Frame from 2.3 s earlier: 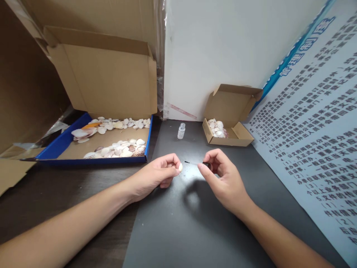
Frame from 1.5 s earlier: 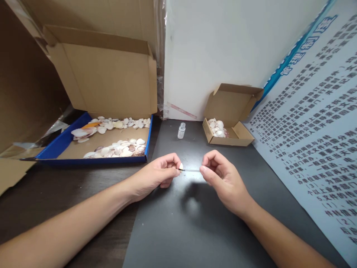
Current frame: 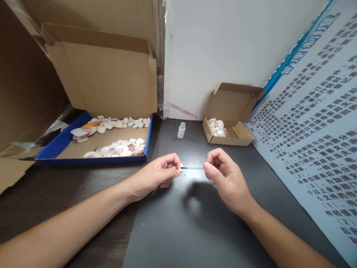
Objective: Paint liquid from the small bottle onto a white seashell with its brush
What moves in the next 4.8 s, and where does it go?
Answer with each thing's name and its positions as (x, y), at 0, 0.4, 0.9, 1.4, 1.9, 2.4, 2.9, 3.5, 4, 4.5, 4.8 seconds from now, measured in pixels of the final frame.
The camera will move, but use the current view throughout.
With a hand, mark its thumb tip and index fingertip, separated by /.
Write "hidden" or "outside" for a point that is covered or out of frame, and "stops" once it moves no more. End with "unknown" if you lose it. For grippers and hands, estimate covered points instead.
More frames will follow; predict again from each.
left hand: (185, 172)/(178, 171) (185, 172)/(178, 171) (186, 172)/(178, 171) (186, 173)/(179, 173) (185, 173)/(179, 174) (185, 173)/(179, 173) (185, 167)/(177, 170) (180, 167)/(176, 170) (177, 169)/(175, 168) stops

